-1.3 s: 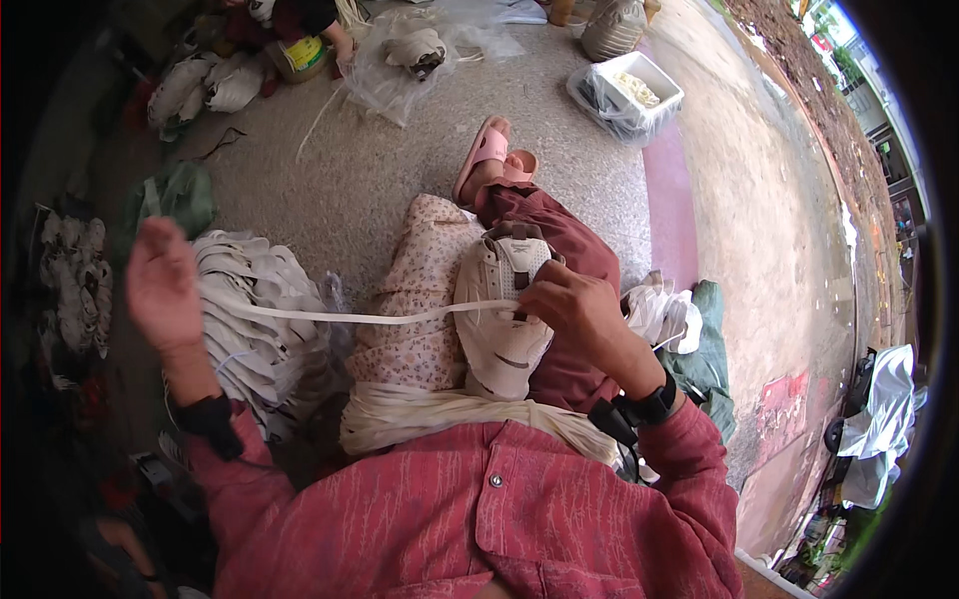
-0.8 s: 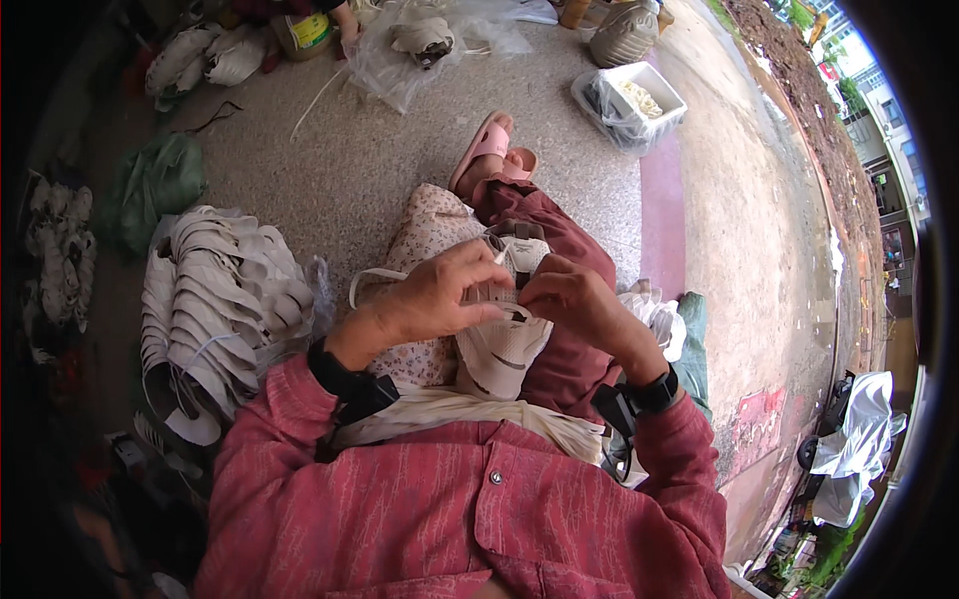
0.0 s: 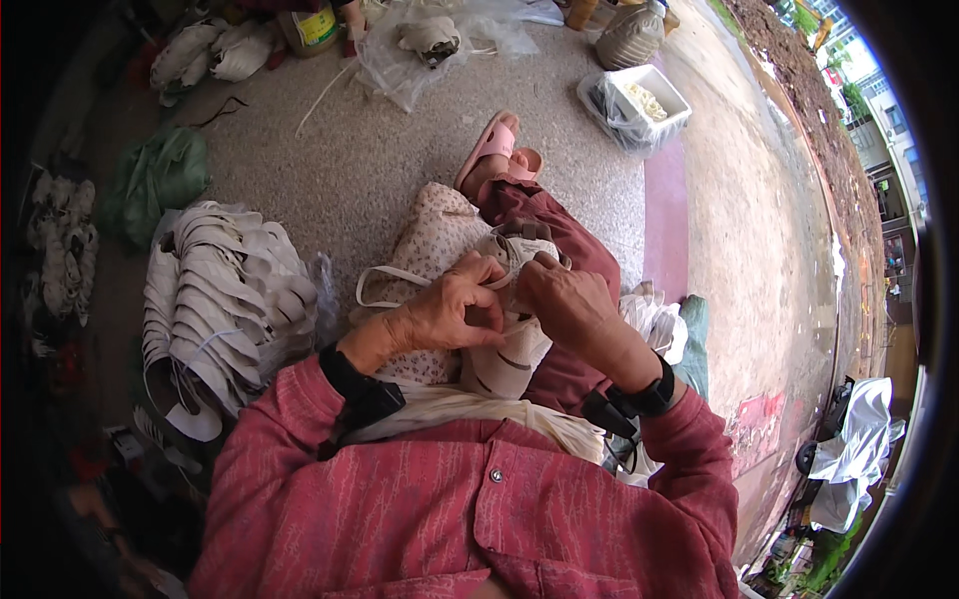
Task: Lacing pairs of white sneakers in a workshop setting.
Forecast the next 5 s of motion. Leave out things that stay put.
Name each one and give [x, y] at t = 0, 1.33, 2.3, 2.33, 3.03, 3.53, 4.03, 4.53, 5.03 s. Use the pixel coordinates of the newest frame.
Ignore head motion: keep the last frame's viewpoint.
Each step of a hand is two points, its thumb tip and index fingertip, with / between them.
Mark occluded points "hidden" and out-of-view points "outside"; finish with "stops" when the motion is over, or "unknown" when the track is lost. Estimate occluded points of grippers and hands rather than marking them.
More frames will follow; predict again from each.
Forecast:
white flat shoelace: [506, 279] [531, 310] [525, 299] [524, 299] [524, 298] [530, 310] [544, 298] [529, 284] [542, 281]
left hand: [499, 343]/[496, 325] [515, 329]/[517, 303] [517, 332]/[527, 291] [516, 331]/[527, 291] [503, 318]/[516, 302] [509, 315]/[511, 302] [520, 311]/[512, 303] stops
right hand: [530, 295]/[538, 294] [563, 298]/[565, 288] [546, 312]/[545, 296] [547, 315]/[545, 298] [548, 325]/[553, 316] [556, 316]/[562, 303] [572, 321]/[574, 311] [531, 254]/[534, 244] [571, 233]/[573, 223]

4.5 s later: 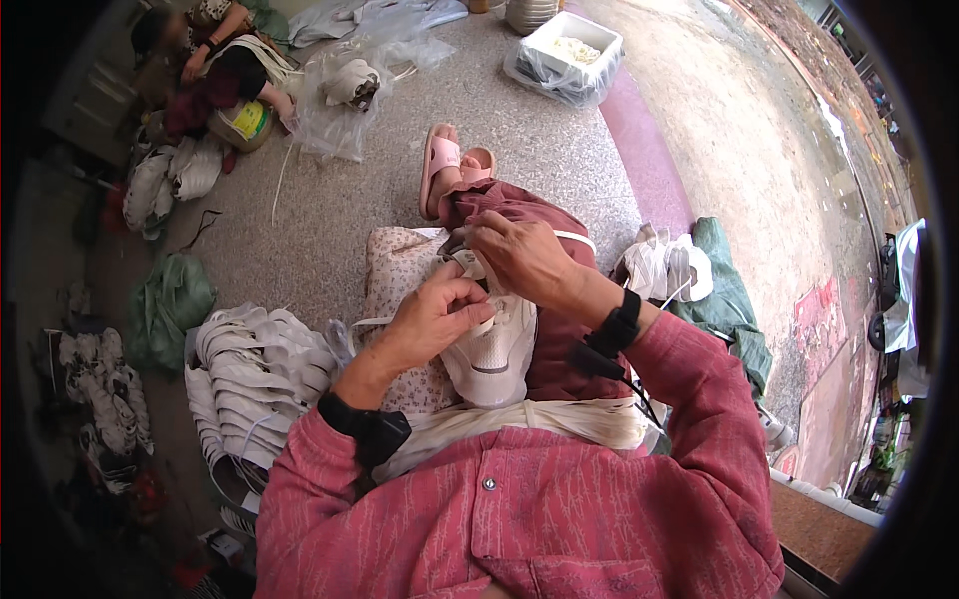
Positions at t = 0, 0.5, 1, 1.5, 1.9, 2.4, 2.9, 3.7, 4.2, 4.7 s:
white sneaker: [491, 326] [490, 322] [488, 325] [478, 321] [476, 320] [479, 317] [480, 320] [479, 310] [481, 312] [478, 319]
white flat shoelace: [490, 288] [499, 281] [496, 281] [470, 317] [465, 321] [469, 333] [474, 341] [476, 327] [480, 318] [463, 316]
left hand: [489, 311]/[480, 311] [492, 310]/[486, 305] [493, 304]/[488, 296] [422, 300]/[428, 273] [439, 318]/[445, 286] [437, 321]/[434, 282] [450, 319]/[458, 317] [463, 332]/[452, 335] [462, 310]/[455, 303] [460, 335]/[455, 308]
right hand: [482, 258]/[481, 248] [506, 224]/[506, 213] [514, 302]/[513, 289] [509, 319]/[498, 305] [492, 340]/[489, 325] [487, 339]/[489, 327] [494, 337]/[502, 328] [495, 350]/[495, 339] [502, 346]/[493, 334] [485, 321]/[474, 314]

